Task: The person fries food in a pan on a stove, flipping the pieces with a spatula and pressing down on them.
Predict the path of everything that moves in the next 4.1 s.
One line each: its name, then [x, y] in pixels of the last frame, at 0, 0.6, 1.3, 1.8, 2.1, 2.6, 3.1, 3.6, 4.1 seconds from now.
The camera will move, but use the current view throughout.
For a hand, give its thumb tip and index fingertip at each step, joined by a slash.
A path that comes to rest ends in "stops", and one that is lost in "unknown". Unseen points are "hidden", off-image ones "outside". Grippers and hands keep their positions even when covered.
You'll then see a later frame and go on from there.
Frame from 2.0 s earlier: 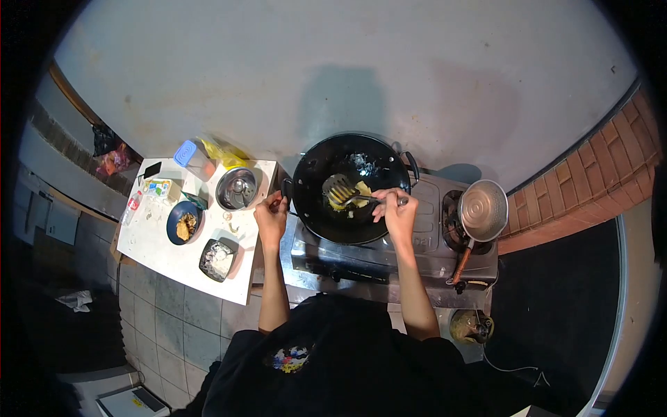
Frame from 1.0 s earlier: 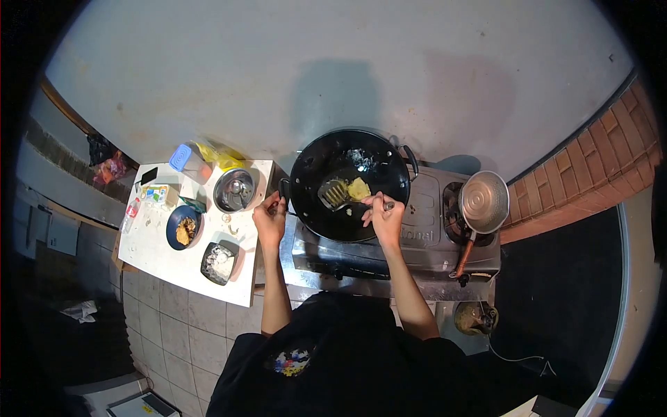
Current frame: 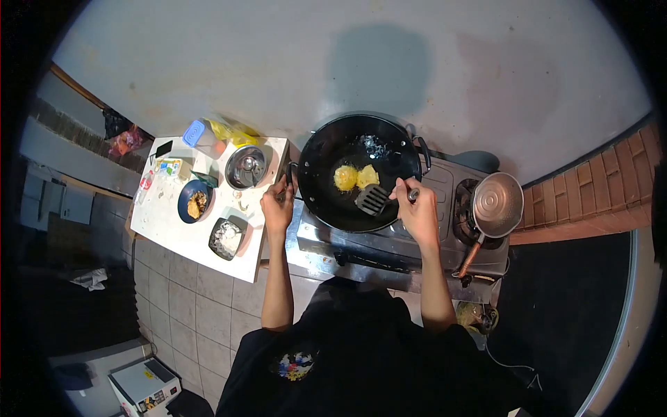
slotted spatula: [386, 198] [379, 197] [353, 198] [352, 182] [351, 181] [352, 178] [365, 206] [359, 204] [353, 197]
right hand: [397, 181]/[397, 197] [383, 190]/[390, 202] [360, 187]/[361, 203] [350, 197]/[356, 193] [349, 207]/[355, 200] [350, 208]/[354, 203] [377, 198]/[378, 203] [375, 186]/[373, 194] [375, 185]/[370, 193]

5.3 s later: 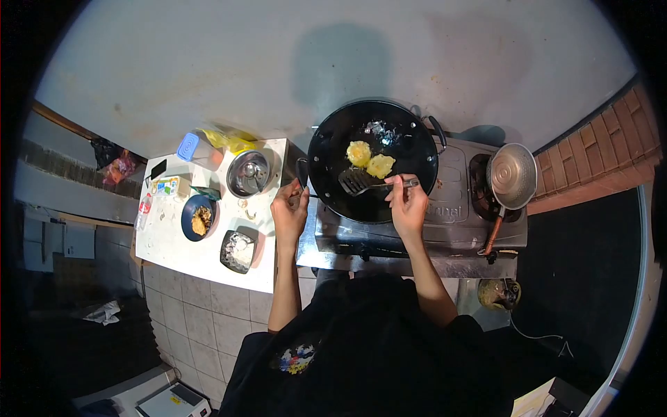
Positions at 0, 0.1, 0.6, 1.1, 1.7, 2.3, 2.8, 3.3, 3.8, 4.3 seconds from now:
slotted spatula: [375, 186] [378, 186] [399, 194] [399, 188] [403, 184] [404, 162] [416, 171] [405, 165] [403, 165] [397, 178]
pale yellow fritter: [380, 166] [386, 164] [386, 164] [386, 164] [393, 154] [394, 147] [382, 160] stops
right hand: [395, 179]/[392, 181] [400, 178]/[396, 180] [413, 186]/[413, 188] [417, 182]/[413, 183] [430, 178]/[426, 179] [430, 156]/[424, 158] [431, 173]/[430, 172] [412, 177]/[415, 169] [410, 179]/[413, 171] [402, 186]/[405, 179]

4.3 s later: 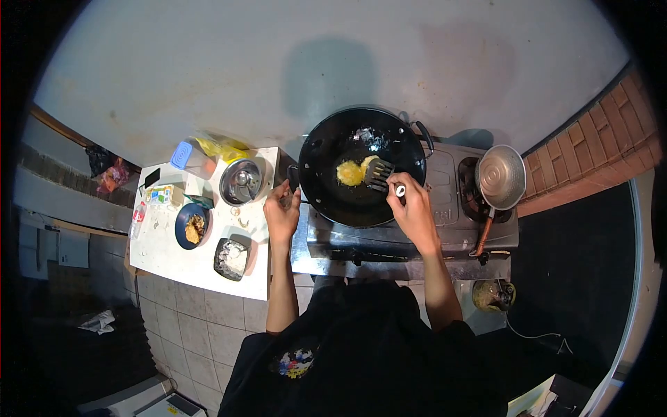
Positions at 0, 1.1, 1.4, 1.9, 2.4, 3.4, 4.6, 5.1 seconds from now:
slotted spatula: [386, 181] [372, 192] [378, 195] [372, 176] [372, 189] stops
left hand: [298, 192]/[287, 180] [298, 191]/[286, 181] [297, 191]/[286, 180] [299, 192]/[287, 180] [298, 192]/[286, 180] [291, 183]/[285, 179] [290, 181]/[284, 175] [291, 178]/[285, 171]
right hand: [390, 190]/[393, 182] [385, 183]/[384, 187] [392, 187]/[391, 192] [389, 171]/[387, 173] [390, 189]/[387, 190] [385, 186]/[385, 191] [385, 170]/[380, 181] [383, 178]/[379, 186]

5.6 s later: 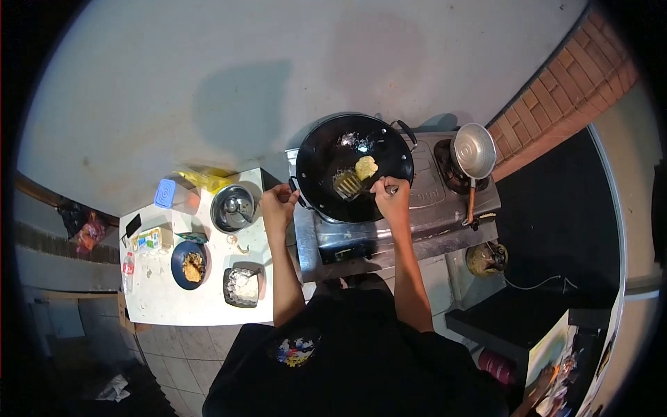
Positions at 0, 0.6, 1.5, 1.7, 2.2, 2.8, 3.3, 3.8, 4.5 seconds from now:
slotted spatula: [365, 189] [364, 187] [372, 190] [380, 189] [380, 189] [383, 189] [387, 170] stops
right hand: [378, 180]/[374, 187] [373, 178]/[377, 183] [390, 181]/[382, 190] [397, 179]/[391, 188] [397, 176]/[390, 186] [399, 174]/[392, 184] [396, 158]/[397, 167] [400, 154]/[402, 162] [397, 154]/[402, 164]

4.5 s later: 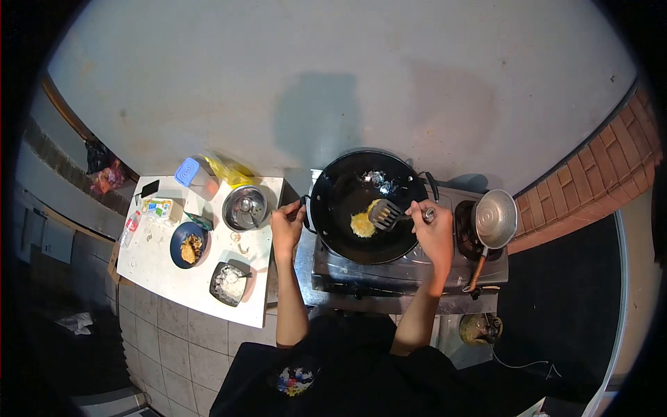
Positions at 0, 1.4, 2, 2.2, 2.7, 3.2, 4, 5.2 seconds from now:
slotted spatula: [400, 217] [401, 211] [394, 229] [388, 229] [385, 220] [390, 217] [371, 218] [380, 218]
round golden fritter: [363, 224] [363, 224] [363, 224] [353, 218] [356, 214] [356, 214] [346, 218] [358, 220]
left hand: [304, 208]/[299, 201] [304, 210]/[299, 204] [310, 215]/[300, 203] [308, 217]/[300, 203] [310, 219]/[300, 206] [307, 226]/[294, 216] [292, 225]/[283, 216] [296, 213]/[289, 207]
right hand: [413, 204]/[415, 216] [409, 210]/[411, 212] [403, 232]/[403, 232] [396, 236]/[396, 233] [389, 225]/[392, 224] [400, 217]/[398, 221] [386, 223]/[382, 224] [403, 195]/[399, 209]

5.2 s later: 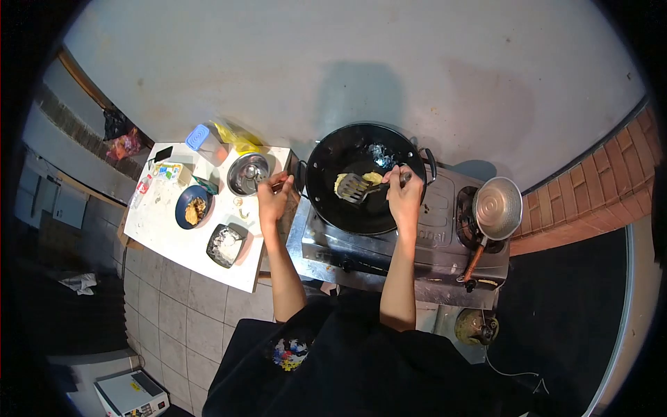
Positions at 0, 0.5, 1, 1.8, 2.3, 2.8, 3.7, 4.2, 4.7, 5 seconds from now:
slotted spatula: [370, 188] [375, 182] [369, 181] [370, 183] [369, 185] [364, 183] [360, 180] [354, 182] [354, 183] [348, 182]
right hand: [395, 166]/[391, 180] [390, 166]/[391, 178] [384, 167]/[383, 178] [381, 169]/[380, 178] [385, 170]/[383, 179] [378, 170]/[378, 180] [369, 171]/[373, 181] [362, 173]/[368, 182] [362, 172]/[365, 182] [367, 166]/[363, 180]

